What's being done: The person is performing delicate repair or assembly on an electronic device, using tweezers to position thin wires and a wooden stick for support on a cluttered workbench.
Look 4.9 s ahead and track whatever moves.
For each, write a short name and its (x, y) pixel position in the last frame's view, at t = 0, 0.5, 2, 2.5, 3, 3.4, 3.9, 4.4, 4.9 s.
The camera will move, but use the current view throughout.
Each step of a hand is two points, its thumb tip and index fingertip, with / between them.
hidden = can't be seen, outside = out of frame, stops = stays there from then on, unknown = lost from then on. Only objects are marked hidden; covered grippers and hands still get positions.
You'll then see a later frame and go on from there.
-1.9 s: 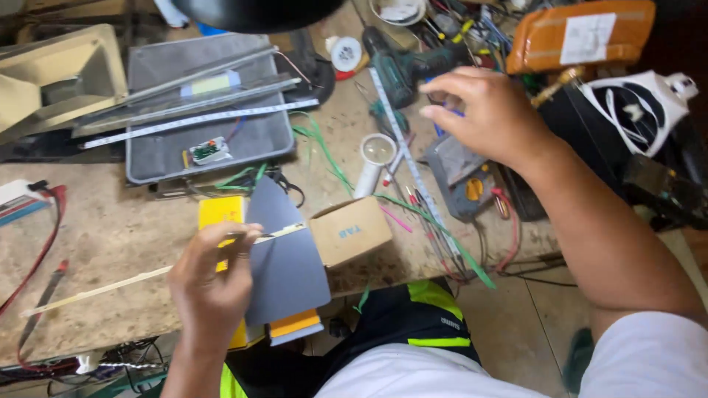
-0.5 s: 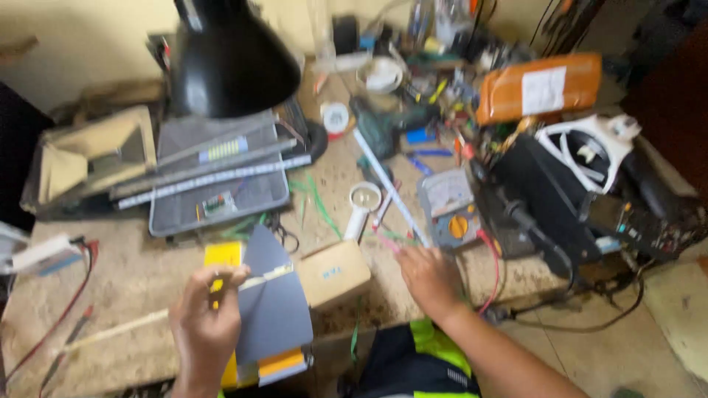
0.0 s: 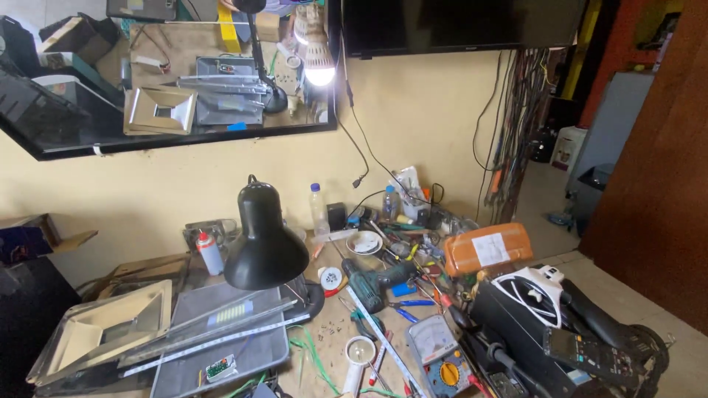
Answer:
silver curved tweezers: hidden hidden (398, 344) (412, 381) outside outside outside outside outside

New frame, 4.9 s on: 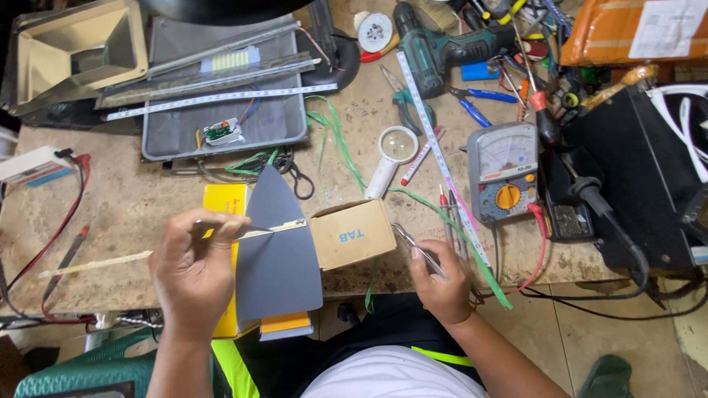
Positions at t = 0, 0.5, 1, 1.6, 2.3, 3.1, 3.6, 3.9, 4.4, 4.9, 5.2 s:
silver curved tweezers: (418, 250) (423, 252) (423, 255) (412, 248) (415, 240) (414, 232) (422, 230) (413, 231) (414, 229) (414, 230) (408, 227)
right hand: (417, 253)/(418, 245) (417, 251)/(419, 242) (415, 252)/(417, 243) (410, 255)/(412, 245) (411, 246)/(404, 233) (412, 245)/(409, 230) (420, 238)/(419, 219) (410, 234)/(407, 218) stops

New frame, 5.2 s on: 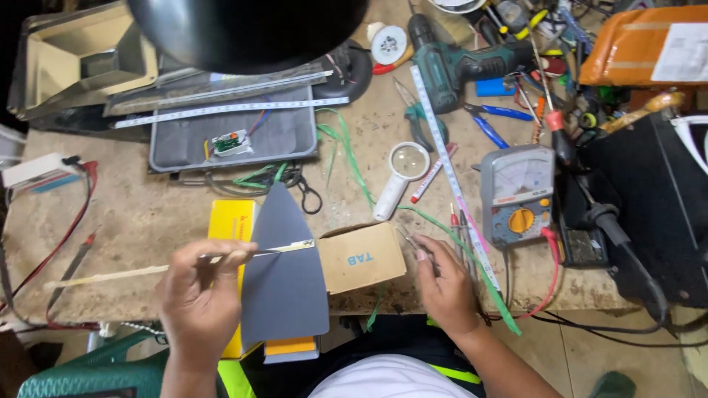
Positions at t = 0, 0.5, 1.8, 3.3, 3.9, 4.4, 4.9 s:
silver curved tweezers: (418, 249) (415, 247) (412, 245) (363, 262) (295, 253) (297, 251) (386, 241)
right hand: (421, 255)/(414, 236) (421, 255)/(415, 234) (418, 255)/(411, 234) (361, 272)/(355, 252) (310, 256)/(298, 251) (310, 255)/(298, 250) (378, 242)/(376, 220)

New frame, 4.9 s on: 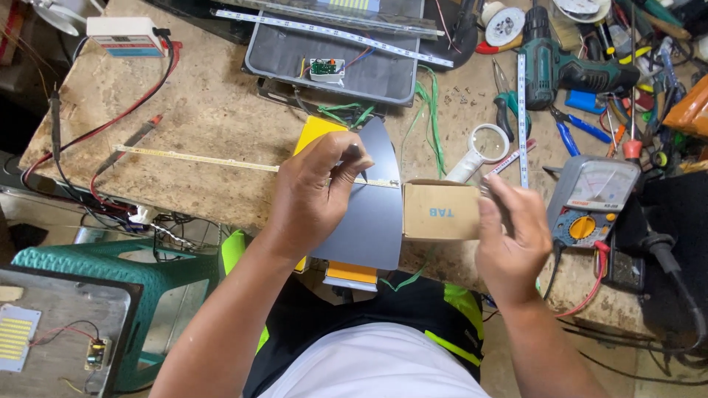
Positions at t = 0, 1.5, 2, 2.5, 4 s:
silver curved tweezers: (494, 201) hidden hidden hidden (496, 233)
dark pointed tweezers: (357, 161) hidden (322, 168) hidden (373, 158)
right hand: (485, 200)/(490, 179) (484, 249)/(486, 241) (479, 261)/(469, 262) (504, 262)/(509, 249) (494, 239)/(501, 225)

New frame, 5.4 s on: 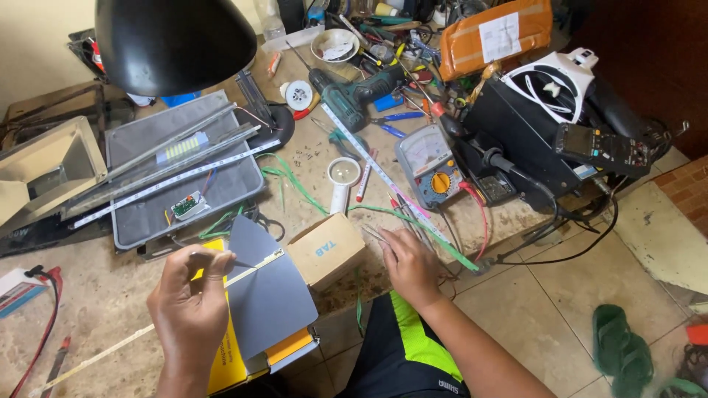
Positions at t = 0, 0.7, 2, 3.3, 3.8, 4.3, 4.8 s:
silver curved tweezers: (381, 240) (377, 238) (380, 237) (278, 249) (269, 252) stops
left hand: (226, 256)/(215, 253) (222, 260)/(214, 259) (221, 264)/(212, 260) (217, 261)/(202, 259) (215, 262)/(200, 262) (214, 262)/(202, 263) (221, 265)/(210, 252)
right hand: (385, 244)/(380, 228) (385, 246)/(378, 230) (386, 247)/(381, 230) (289, 252)/(281, 246) (281, 249)/(272, 248) (279, 252)/(272, 248) (274, 251)/(270, 251)

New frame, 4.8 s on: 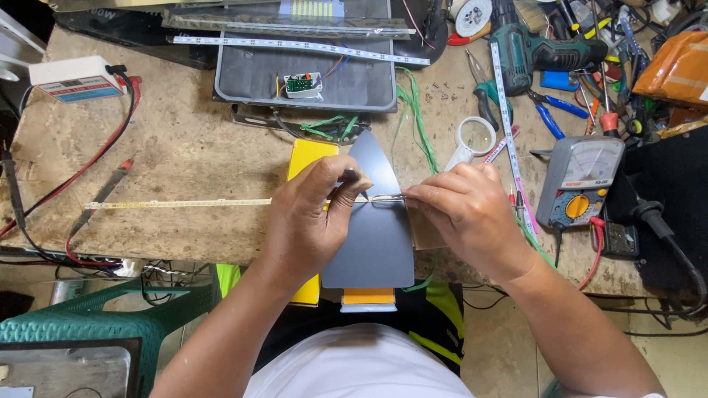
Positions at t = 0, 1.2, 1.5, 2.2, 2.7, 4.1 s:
silver curved tweezers: (402, 198) (434, 205) (426, 206) (414, 200) stops
right hand: (412, 198)/(407, 196) (446, 213)/(440, 208) (436, 214)/(431, 210) (427, 205)/(421, 204) stops

